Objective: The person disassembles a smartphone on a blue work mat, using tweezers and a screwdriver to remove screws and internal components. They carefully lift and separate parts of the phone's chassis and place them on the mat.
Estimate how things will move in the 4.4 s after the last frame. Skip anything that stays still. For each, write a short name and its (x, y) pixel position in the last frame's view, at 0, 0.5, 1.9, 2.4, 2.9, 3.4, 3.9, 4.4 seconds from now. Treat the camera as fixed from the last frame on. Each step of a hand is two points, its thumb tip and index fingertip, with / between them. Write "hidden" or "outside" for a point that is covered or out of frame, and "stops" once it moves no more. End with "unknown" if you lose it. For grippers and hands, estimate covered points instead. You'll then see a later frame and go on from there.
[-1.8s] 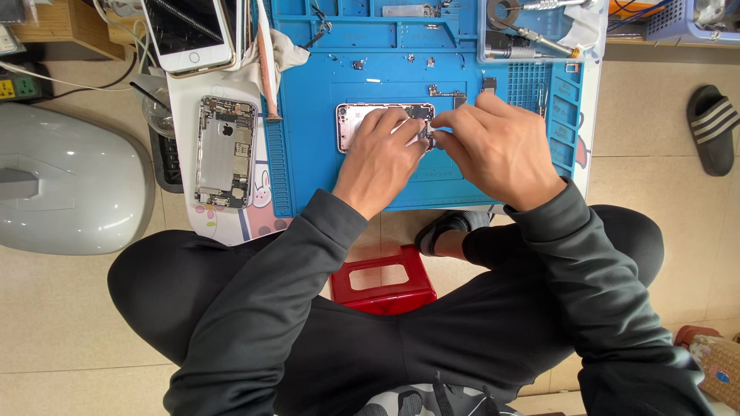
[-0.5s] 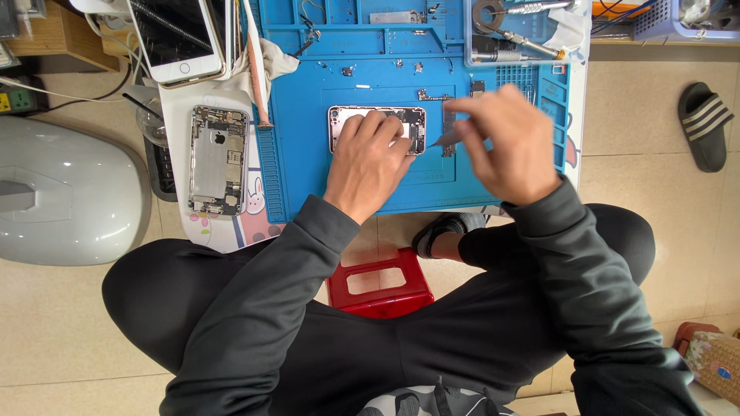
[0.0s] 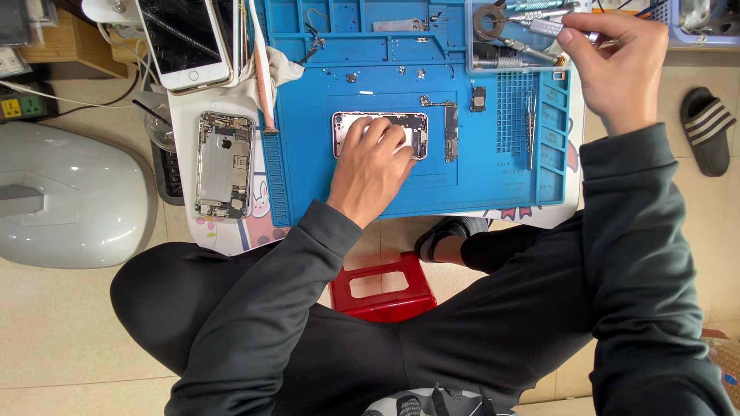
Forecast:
silver precision screwdriver: (555, 29) (534, 31) stops
curved metal tweezers: (531, 131) (531, 131) (538, 129) (490, 181) (477, 177) (419, 188) (364, 190) (365, 192)
left hand: (411, 152)/(403, 153) (411, 151)/(409, 148) (404, 164)/(416, 148) (399, 156)/(406, 154) (398, 158)/(407, 152) (411, 146)/(398, 148) (405, 140)/(390, 155) (396, 130)/(383, 161)
right hand: (563, 28)/(564, 20) (556, 37)/(555, 29) (531, 124)/(540, 114) (501, 148)/(487, 147) (461, 154)/(470, 148) (391, 195)/(396, 188) (359, 187)/(361, 185) (358, 187)/(359, 185)

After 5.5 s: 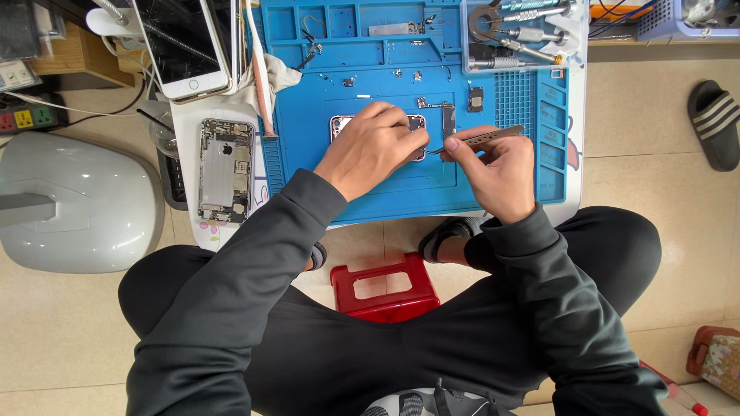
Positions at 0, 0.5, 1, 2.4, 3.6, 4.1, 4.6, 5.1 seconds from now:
curved metal tweezers: (476, 141) (482, 138) (458, 168) (451, 172) (459, 166) (457, 152) (450, 154) (446, 152)
left hand: (419, 144)/(419, 139) (418, 144)/(416, 145) (413, 144)/(406, 148) (411, 146)/(405, 151) stops
right hand: (449, 140)/(446, 142) (453, 137)/(448, 140) (447, 162)/(437, 166) (442, 162)/(429, 166) (438, 157)/(434, 160) (436, 152)/(435, 150) (433, 153)/(429, 153) (431, 154)/(427, 154)

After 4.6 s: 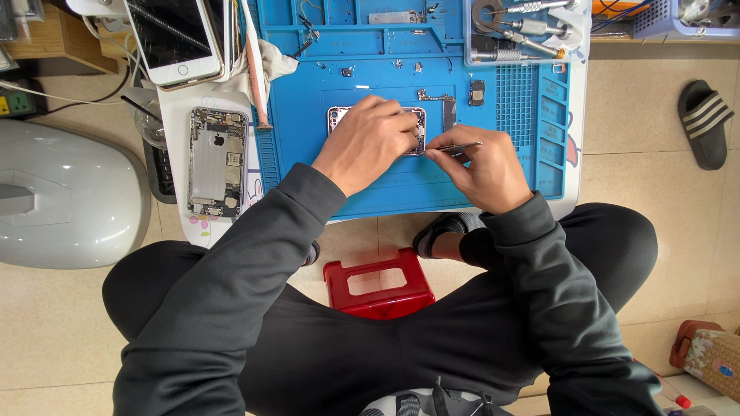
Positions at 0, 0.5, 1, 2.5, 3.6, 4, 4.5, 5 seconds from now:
curved metal tweezers: (451, 148) (447, 146) (447, 145) (447, 147) (487, 134) (540, 121) (531, 131) (526, 129)
right hand: (434, 147)/(430, 147) (432, 148)/(428, 148) (432, 147)/(429, 147) (432, 148)/(428, 148) (456, 137)/(454, 131) (536, 116)/(536, 104) (530, 100)/(542, 96) (541, 31)/(547, 17)

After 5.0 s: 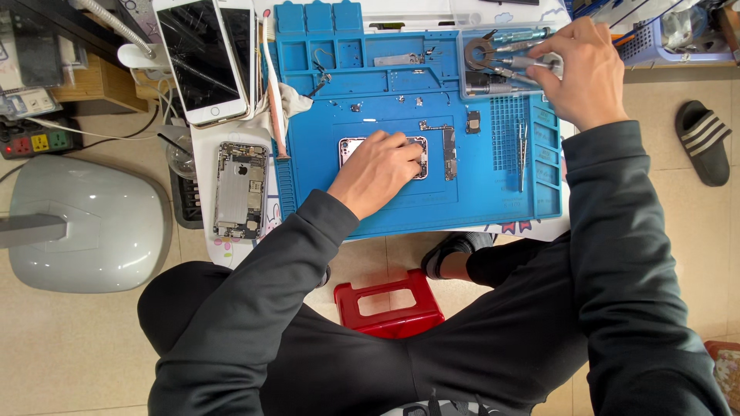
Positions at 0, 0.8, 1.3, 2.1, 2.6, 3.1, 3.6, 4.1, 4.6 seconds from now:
silver precision screwdriver: (524, 62) (446, 175) (452, 171) (447, 173) (446, 173) (443, 172) (428, 173) (413, 168) (419, 171)
right hand: (529, 67)/(534, 56) (434, 178)/(439, 170) (432, 175)/(432, 168) (430, 176)/(427, 171) (428, 175)/(427, 170) (427, 174)/(424, 154) (422, 172)/(424, 168) (422, 165)/(417, 156) (428, 167)/(421, 161)

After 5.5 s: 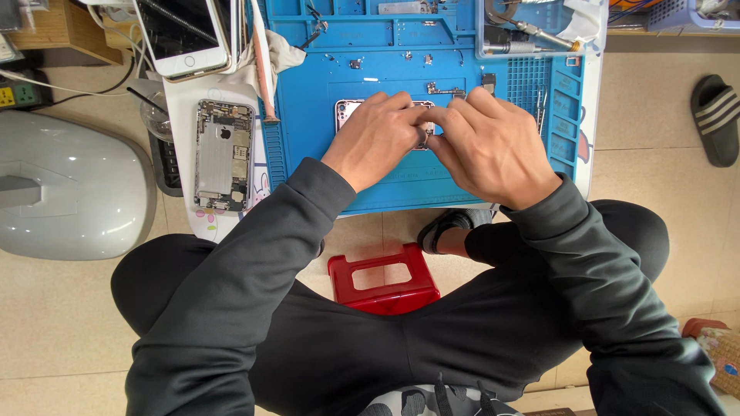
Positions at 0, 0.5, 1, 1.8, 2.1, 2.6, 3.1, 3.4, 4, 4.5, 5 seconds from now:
silver precision screwdriver: (425, 135) (423, 139) (444, 142) (468, 134) (465, 132) (468, 137) (495, 142) (503, 140) stops
left hand: (417, 125)/(403, 142) (425, 129)/(408, 145) (426, 128)/(408, 143) (408, 131)/(405, 126) (374, 127)/(369, 127) (348, 163)/(340, 163) (346, 163)/(342, 169) (349, 156)/(345, 159) (436, 151)/(442, 142) stops
right hand: (433, 131)/(431, 119) (435, 134)/(425, 126) (453, 125)/(438, 115) (450, 136)/(451, 135) (450, 139)/(450, 138) (449, 145)/(452, 140) (470, 143)/(473, 139) (477, 140)/(477, 135) (495, 139)/(482, 134) stops

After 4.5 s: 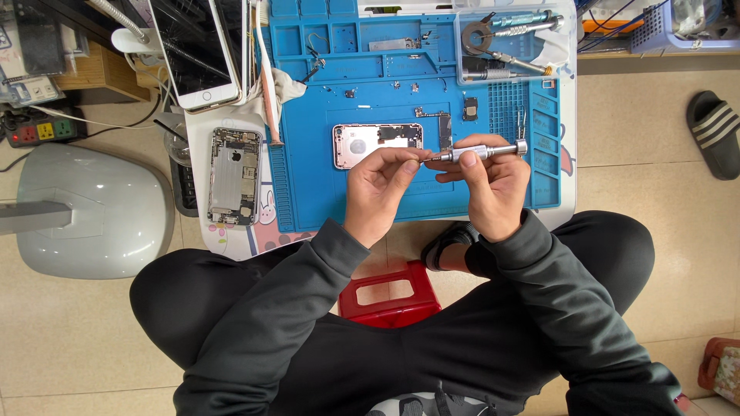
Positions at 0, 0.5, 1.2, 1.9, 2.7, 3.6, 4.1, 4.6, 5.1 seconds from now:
silver precision screwdriver: (476, 151) (476, 151) (473, 149) (470, 150) (458, 142) (435, 155) (428, 159) (425, 152) (408, 159)
left hand: (414, 162)/(417, 157) (413, 164)/(417, 158) (416, 164)/(418, 160) (422, 167)/(422, 161) (401, 170)/(400, 159) (389, 166)/(402, 161) stops
right hand: (467, 154)/(458, 150) (464, 152)/(455, 148) (464, 150)/(452, 148) (465, 151)/(452, 149) (438, 145)/(436, 142) (418, 162)/(417, 152) (410, 162)/(412, 156) (412, 157)/(410, 132) (413, 151)/(411, 151)

